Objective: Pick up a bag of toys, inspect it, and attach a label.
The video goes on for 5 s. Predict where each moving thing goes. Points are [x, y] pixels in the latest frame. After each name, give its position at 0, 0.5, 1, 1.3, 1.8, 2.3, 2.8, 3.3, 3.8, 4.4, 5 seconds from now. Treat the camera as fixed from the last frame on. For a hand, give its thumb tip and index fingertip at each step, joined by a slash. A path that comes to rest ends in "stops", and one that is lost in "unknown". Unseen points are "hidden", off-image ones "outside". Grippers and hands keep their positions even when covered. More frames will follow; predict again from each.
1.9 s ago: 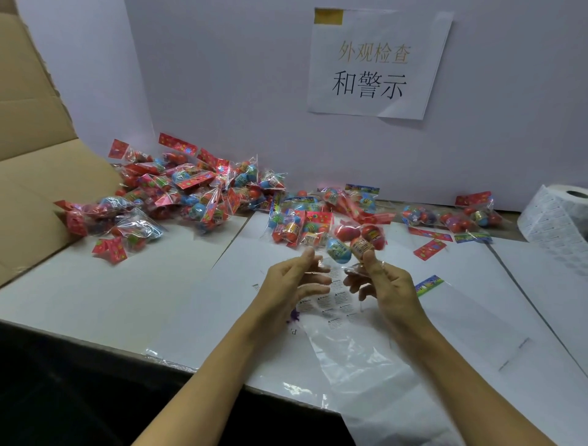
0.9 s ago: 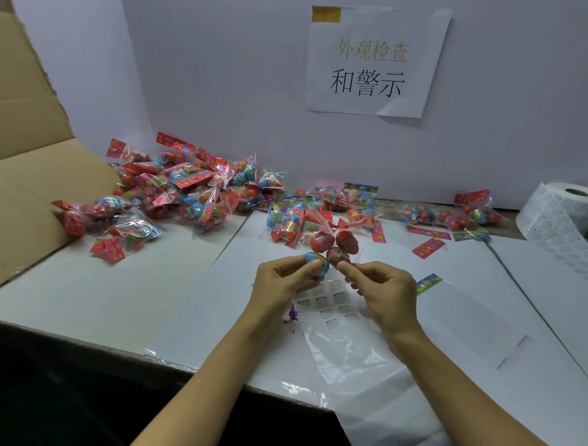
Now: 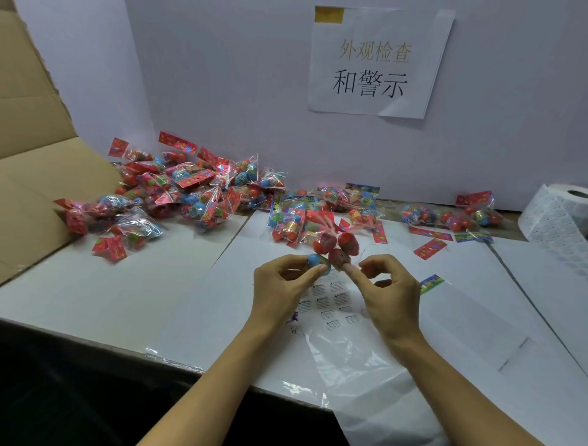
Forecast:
clear bag of toy eggs with red header (red, pink, blue eggs): [334, 246] [331, 245] [344, 234] [330, 243] [335, 244] [333, 242] [342, 277] [335, 278] [335, 265] [310, 246] [294, 229]
white backing strip of warning labels: [354, 359] [354, 359] [354, 359] [354, 359] [354, 359] [354, 359] [354, 359] [354, 359] [354, 359] [354, 359] [360, 343]
left hand: [325, 268]/[317, 258] [325, 280]/[335, 271] [327, 256]/[327, 263] [328, 264]/[329, 261] [320, 253]/[330, 257] [316, 253]/[329, 253] [331, 258]/[335, 274] [333, 268]/[335, 275] [335, 278]/[322, 246] [318, 257]/[297, 251] [344, 292]/[305, 225]
right hand: [346, 264]/[357, 268] [337, 272]/[343, 252] [357, 263]/[350, 250] [347, 262]/[341, 261] [353, 255]/[346, 269] [365, 254]/[341, 256] [356, 257]/[344, 260] [340, 271]/[332, 272] [363, 251]/[345, 257] [344, 282]/[347, 259] [359, 266]/[362, 260]

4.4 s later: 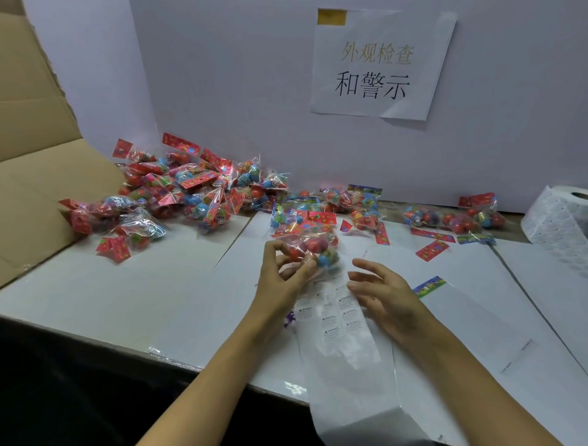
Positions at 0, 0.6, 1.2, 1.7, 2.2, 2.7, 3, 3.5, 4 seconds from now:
clear bag of toy eggs with red header (red, pink, blue eggs): [312, 246] [297, 230] [296, 232] [302, 241] [304, 237] [304, 235] stops
white backing strip of warning labels: [347, 354] [361, 343] [357, 345] [352, 344] stops
left hand: [320, 258]/[299, 252] [346, 292]/[307, 226] [337, 286]/[302, 228] [330, 286]/[303, 232] [334, 283]/[303, 230] [344, 286]/[305, 226] [342, 289]/[308, 228] [335, 286]/[303, 227] [341, 288]/[303, 223]
right hand: [346, 283]/[349, 260] [360, 267]/[364, 261] [339, 287]/[337, 280] [330, 292]/[336, 272] [333, 288]/[337, 271] [337, 287]/[340, 281] [336, 291]/[340, 289] [341, 286]/[343, 281] [335, 292]/[337, 288]

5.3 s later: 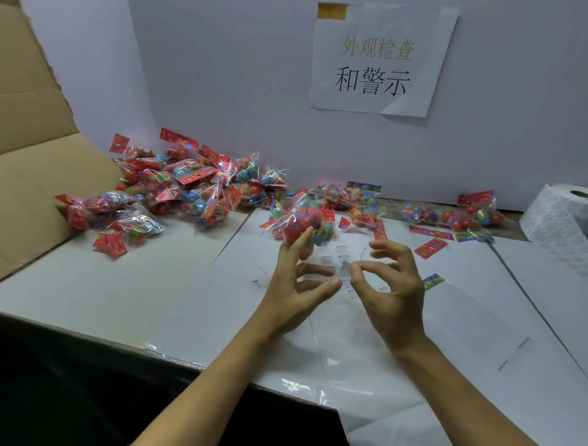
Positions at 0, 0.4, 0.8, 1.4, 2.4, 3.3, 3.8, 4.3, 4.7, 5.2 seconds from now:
clear bag of toy eggs with red header (red, pink, blue eggs): [300, 223] [297, 226] [303, 231] [333, 256] [340, 274] [318, 249] stops
small white warning label: hidden hidden hidden [423, 221] [413, 229] [337, 271] [334, 270] [333, 273] [336, 269] [335, 267]
left hand: [342, 278]/[315, 224] [333, 275]/[299, 218] [338, 272]/[311, 221] [330, 274]/[335, 239] [348, 297]/[325, 240] [335, 279]/[323, 236] [328, 276]/[321, 235] [327, 270]/[325, 238] [332, 272]/[322, 234] [333, 271]/[321, 232]
right hand: [354, 266]/[357, 264] [325, 286]/[332, 263] [346, 270]/[347, 268] [372, 246]/[413, 222] [355, 260]/[410, 227] [345, 272]/[343, 272] [344, 271]/[340, 269] [340, 269]/[344, 271] [355, 261]/[354, 257] [341, 271]/[343, 259]

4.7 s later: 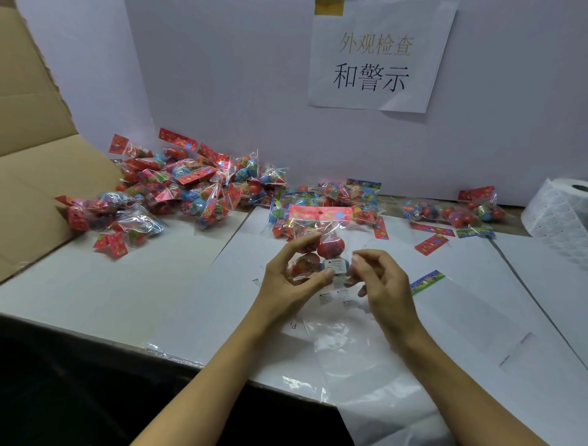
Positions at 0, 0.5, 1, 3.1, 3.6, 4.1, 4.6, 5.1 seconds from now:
clear bag of toy eggs with red header (red, pink, blue eggs): [319, 246] [320, 248] [322, 251] [474, 385] hidden hidden hidden hidden
small white warning label: [336, 267] [335, 265] [338, 274] [525, 414] hidden hidden hidden hidden
right hand: [355, 258]/[355, 255] [341, 268]/[343, 256] [345, 264]/[339, 265] [493, 365]/[486, 375] unknown

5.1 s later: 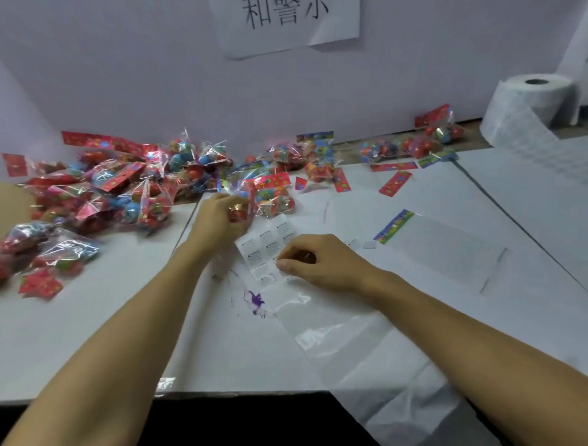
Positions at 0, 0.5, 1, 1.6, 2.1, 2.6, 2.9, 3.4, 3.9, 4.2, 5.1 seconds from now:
clear bag of toy eggs with red header (orange, purple, red, blue eggs): [239, 202] [239, 196] [289, 243] [287, 256] [280, 242] [282, 220] [279, 217] [279, 217] [286, 214] [300, 208] [286, 231]
left hand: [252, 221]/[248, 202] [214, 187]/[229, 182] [280, 228]/[284, 218] [278, 239]/[283, 238] [260, 219]/[272, 224] [279, 228]/[277, 218] [276, 226]/[273, 215] [276, 228]/[271, 217] [259, 227]/[284, 219] [253, 224]/[273, 217] [272, 227]/[272, 216]
right hand: [279, 261]/[280, 263] [291, 221]/[291, 228] [288, 217]/[288, 226] [297, 234]/[285, 232] [281, 231]/[284, 241] [296, 218]/[298, 208] [295, 222]/[295, 211] [295, 223]/[298, 205] [310, 209]/[298, 215] [297, 219]/[306, 201] [296, 209]/[283, 216]

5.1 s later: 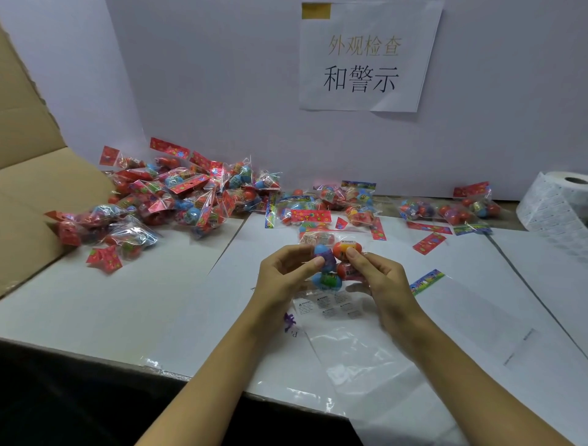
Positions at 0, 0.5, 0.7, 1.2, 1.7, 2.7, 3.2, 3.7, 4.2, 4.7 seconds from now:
clear bag of toy eggs with red header (orange, purple, red, blue eggs): [335, 263] [335, 263] [341, 253] [334, 243] [333, 231] [320, 232] [357, 232] [335, 240] [335, 234] [327, 233]
left hand: [322, 257]/[320, 248] [322, 257]/[321, 248] [340, 273]/[337, 270] [331, 269]/[334, 265] [319, 254]/[330, 257] [317, 260]/[315, 257] [326, 258]/[315, 241] [324, 261]/[326, 257] [316, 257]/[323, 251] [309, 257]/[319, 255]
right hand: [349, 246]/[335, 250] [353, 247]/[338, 251] [359, 242]/[342, 246] [335, 260]/[332, 283] [352, 245]/[330, 271] [339, 257]/[344, 255] [352, 244]/[348, 250] [333, 261]/[345, 279] [348, 261]/[345, 269] [389, 232]/[362, 258]

